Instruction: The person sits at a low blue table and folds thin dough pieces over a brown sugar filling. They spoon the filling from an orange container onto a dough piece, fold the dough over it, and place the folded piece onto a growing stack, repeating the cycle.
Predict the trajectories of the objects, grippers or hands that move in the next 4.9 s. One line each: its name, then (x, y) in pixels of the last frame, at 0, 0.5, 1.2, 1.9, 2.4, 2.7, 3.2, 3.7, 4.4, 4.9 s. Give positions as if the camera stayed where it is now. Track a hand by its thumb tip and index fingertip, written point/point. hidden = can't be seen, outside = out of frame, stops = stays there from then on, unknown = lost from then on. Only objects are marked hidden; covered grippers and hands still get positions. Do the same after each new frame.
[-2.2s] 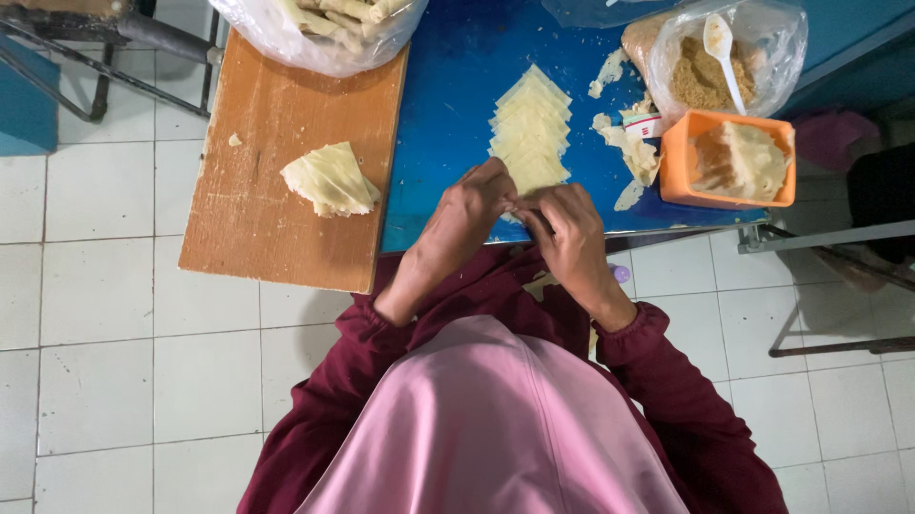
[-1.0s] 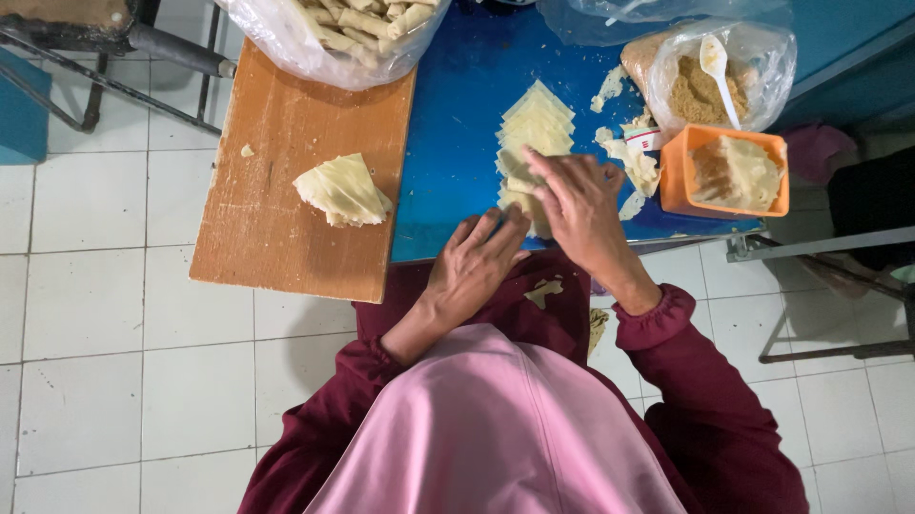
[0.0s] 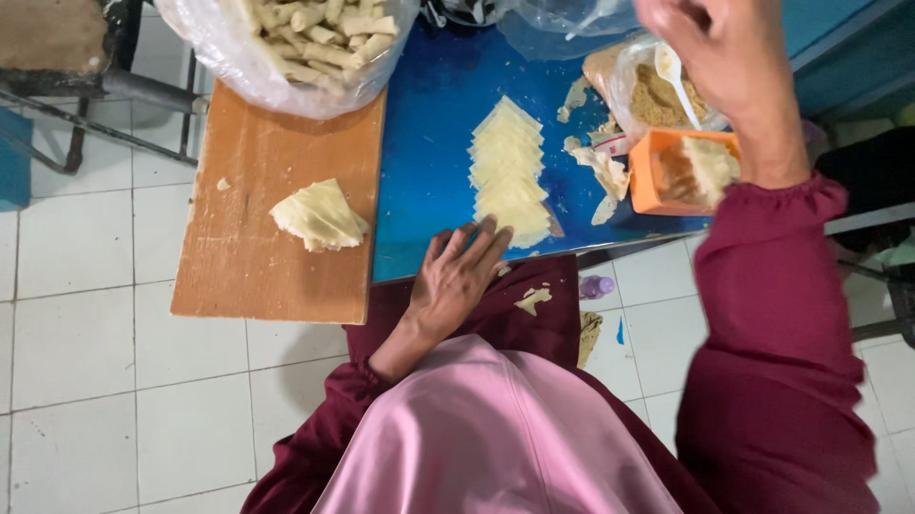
white plastic spoon: (676, 80) (676, 76) (679, 109) (533, 197) (537, 226) (537, 226) (681, 81) (640, 105) stops
left hand: (502, 265)/(507, 227) (495, 265)/(500, 230) (491, 265)/(502, 233) (484, 232)/(467, 221) (483, 225)/(479, 226) (488, 227)/(484, 226) (482, 240)/(491, 225) (492, 232)/(490, 231) (508, 244)/(502, 217) (500, 217)/(502, 216)
right hand: (662, 21)/(664, 22) (705, 94)/(702, 86) (698, 108)/(690, 97) (556, 193)/(547, 190) (561, 228)/(557, 226) (570, 237)/(562, 233) (710, 93)/(703, 97) (538, 235)/(547, 226) (538, 238)/(531, 229) (524, 214)/(522, 206)

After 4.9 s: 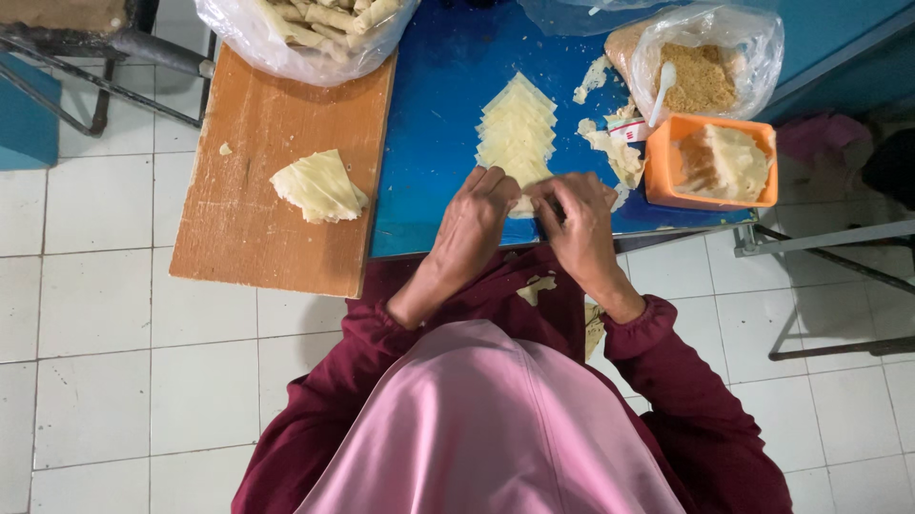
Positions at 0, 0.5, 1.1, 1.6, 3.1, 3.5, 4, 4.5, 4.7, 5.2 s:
white plastic spoon: (663, 89) (663, 89) (663, 89) (663, 89) (663, 89) (671, 79) (682, 75) (675, 85) (676, 82) (629, 125)
left hand: (509, 201)/(511, 200) (513, 208)/(510, 203) (512, 220)/(512, 195) (518, 196)/(514, 189) (520, 236)/(529, 201) (516, 238)/(525, 201) (514, 238)/(522, 202) (510, 239)/(520, 204) (511, 238)/(521, 203) (492, 212)/(488, 193)
right hand: (534, 199)/(532, 191) (522, 210)/(525, 201) (523, 198)/(527, 194) (524, 200)/(531, 193) (666, 20)/(673, 24) (657, 113)/(668, 94) (687, 89)/(692, 79) (692, 90)/(687, 81) (689, 89)/(684, 76) (657, 138)/(649, 123)

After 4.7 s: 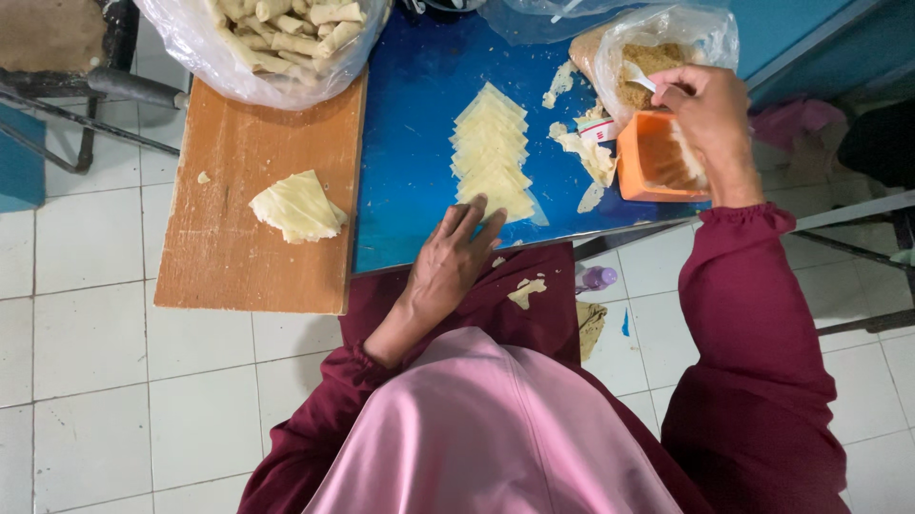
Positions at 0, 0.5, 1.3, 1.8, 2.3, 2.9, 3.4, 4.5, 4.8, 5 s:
white plastic spoon: (645, 80) (601, 125) (527, 196) (527, 194) (611, 148) (661, 88) stops
left hand: (496, 243)/(503, 208) (475, 219)/(470, 201) (469, 205)/(468, 205) (478, 201)/(474, 199) (486, 228)/(486, 199) (478, 208)/(484, 193) (480, 206)/(485, 197) (494, 198)/(490, 196) (495, 191)/(491, 190) (485, 186)/(486, 188)
right hand: (659, 86)/(653, 73) (630, 135)/(622, 121) (559, 196)/(543, 195) (563, 193)/(545, 193) (651, 163)/(641, 149) (579, 198)/(562, 198) (509, 230)/(520, 201) (501, 208)/(505, 197) (505, 196)/(504, 188) (512, 198)/(508, 188)

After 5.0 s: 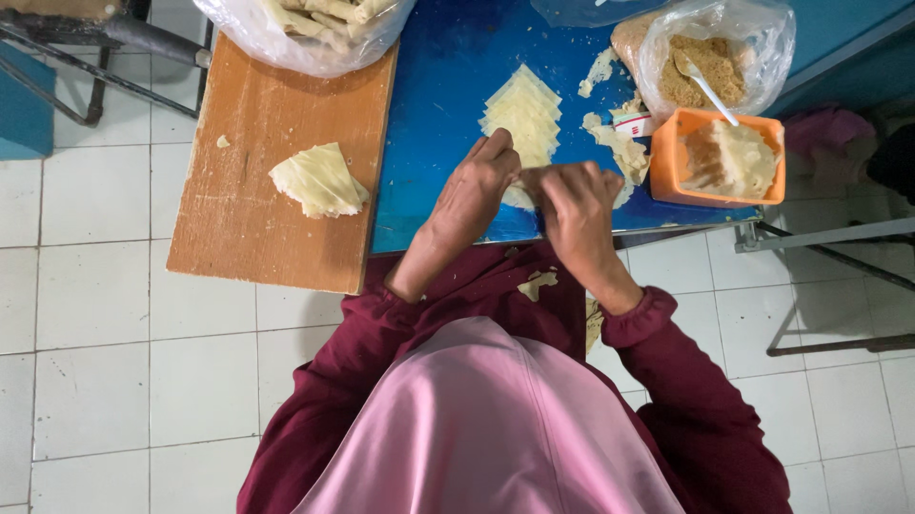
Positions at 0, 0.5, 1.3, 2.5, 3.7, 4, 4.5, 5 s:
white plastic spoon: (703, 84) (703, 84) hidden (692, 80) (548, 188) (548, 190) (730, 58) (724, 73)
thin pale dough wrapper: (520, 178) (520, 155) hidden hidden hidden hidden hidden hidden
left hand: (507, 173)/(508, 176) (506, 207)/(516, 180) (496, 213)/(518, 180) (500, 211)/(510, 183) (496, 193)/(496, 184) (493, 206)/(504, 186) (484, 196)/(488, 189) (493, 197)/(499, 184)
right hand: (532, 188)/(530, 178) (555, 170)/(529, 134) outside (708, 82)/(703, 75) (572, 198)/(567, 192) (576, 196)/(566, 193) (753, 74)/(743, 74) (556, 197)/(558, 185)

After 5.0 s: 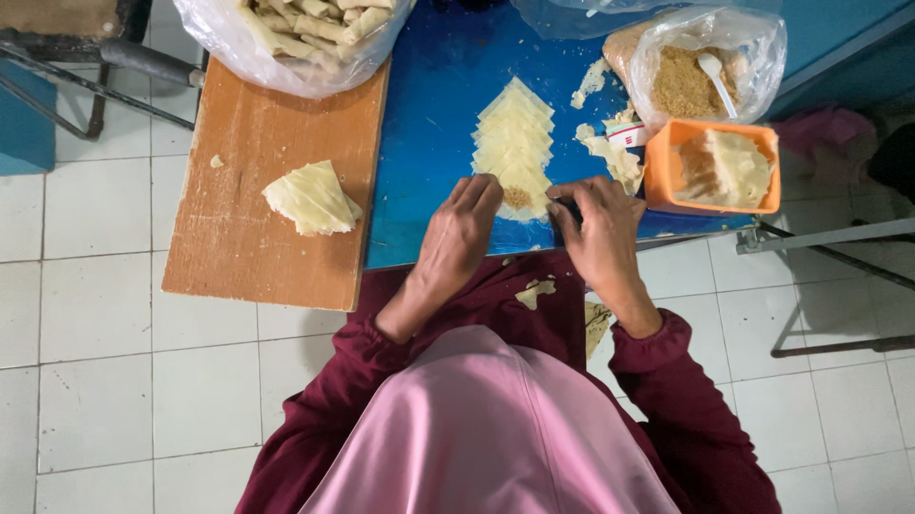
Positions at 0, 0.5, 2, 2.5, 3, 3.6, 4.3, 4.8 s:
left hand: (489, 207)/(495, 194) (507, 202)/(503, 203) (519, 197)/(510, 184) (511, 202)/(512, 179) (514, 195)/(509, 182) (507, 192)/(508, 175) (516, 198)/(508, 180) (517, 196)/(510, 182)
right hand: (552, 206)/(554, 194) (550, 213)/(537, 194) (528, 188)/(525, 183) (529, 190)/(521, 182) (525, 187)/(526, 179) stops

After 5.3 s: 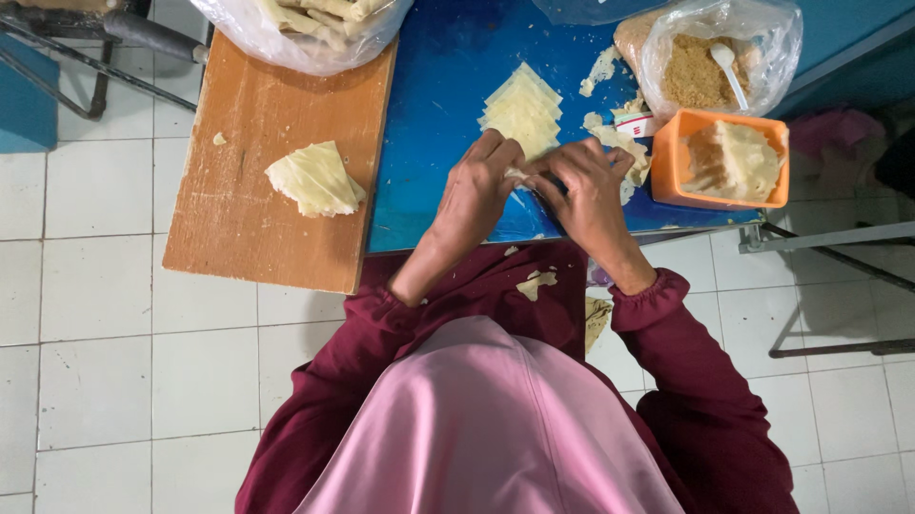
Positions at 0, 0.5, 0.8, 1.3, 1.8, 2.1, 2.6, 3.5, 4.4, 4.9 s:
white plastic spoon: (729, 73) (729, 73) (729, 73) (729, 73) (730, 73) (730, 72) (741, 68) (715, 88) (548, 167) (677, 105)
thin pale dough wrapper: (518, 176) (524, 173) (522, 158) (527, 137) hidden hidden hidden hidden hidden hidden
left hand: (517, 182)/(518, 164) (516, 170)/(514, 162) (513, 201)/(514, 170) (523, 220)/(520, 174) (521, 215)/(522, 175) (516, 218)/(521, 181) (508, 218)/(514, 184) (506, 209)/(513, 179) (483, 171)/(480, 168) (494, 175)/(486, 163)
right hand: (528, 179)/(532, 168) (533, 177)/(536, 167) (549, 175)/(536, 149) (537, 149)/(527, 109) outside (735, 72)/(734, 73) (769, 82)/(761, 76) (750, 104)/(740, 92) (586, 173)/(575, 167) (704, 135)/(698, 133)

